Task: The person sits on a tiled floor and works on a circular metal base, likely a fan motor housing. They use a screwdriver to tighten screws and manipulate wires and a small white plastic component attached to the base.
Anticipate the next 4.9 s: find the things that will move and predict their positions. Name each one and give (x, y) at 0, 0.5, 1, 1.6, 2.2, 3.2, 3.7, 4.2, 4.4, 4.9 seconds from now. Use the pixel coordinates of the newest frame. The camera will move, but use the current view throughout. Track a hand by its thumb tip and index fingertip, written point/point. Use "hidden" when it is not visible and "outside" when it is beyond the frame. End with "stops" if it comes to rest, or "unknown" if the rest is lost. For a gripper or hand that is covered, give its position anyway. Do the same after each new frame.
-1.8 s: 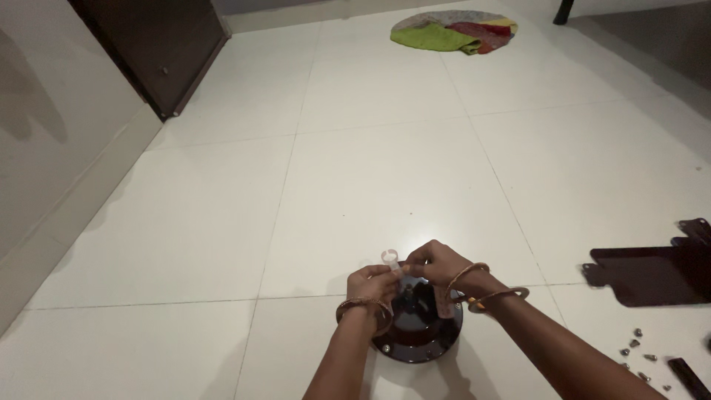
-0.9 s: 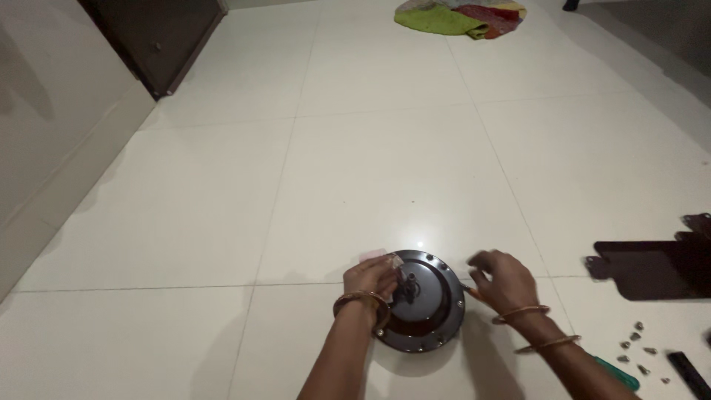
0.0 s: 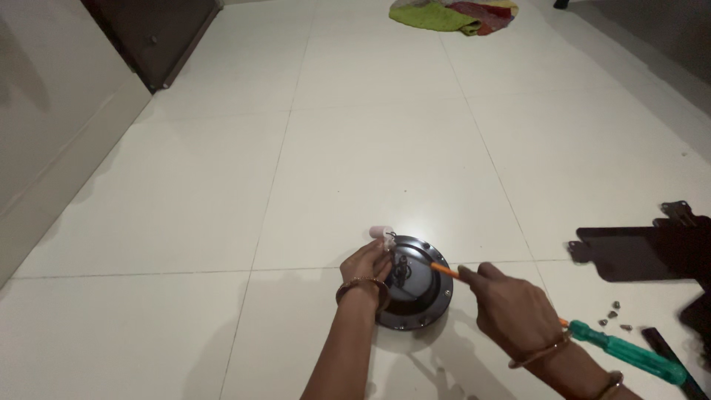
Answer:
screwdriver with green handle and orange shaft: (544, 317) (558, 302) (559, 291) (559, 286) (552, 300) (559, 284) (550, 304) (553, 293) stops
right hand: (485, 292)/(460, 265) (493, 282)/(468, 256) (500, 278)/(467, 253) (491, 281)/(464, 253) (484, 282)/(465, 268) (482, 277)/(460, 254) (477, 284)/(469, 280) (487, 276)/(464, 261) (484, 277)/(463, 261) (478, 284)/(463, 262)

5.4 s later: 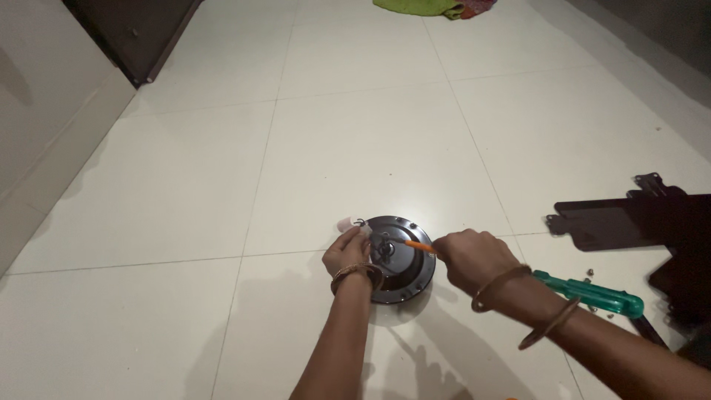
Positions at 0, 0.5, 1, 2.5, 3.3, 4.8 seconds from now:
screwdriver with green handle and orange shaft: (513, 272) (525, 237) (516, 224) (517, 211) (520, 258) (491, 274)
right hand: (453, 259)/(447, 261) (463, 235)/(446, 222) (454, 235)/(438, 222) (449, 232)/(436, 217) (451, 241)/(445, 240) (378, 239)/(381, 236)

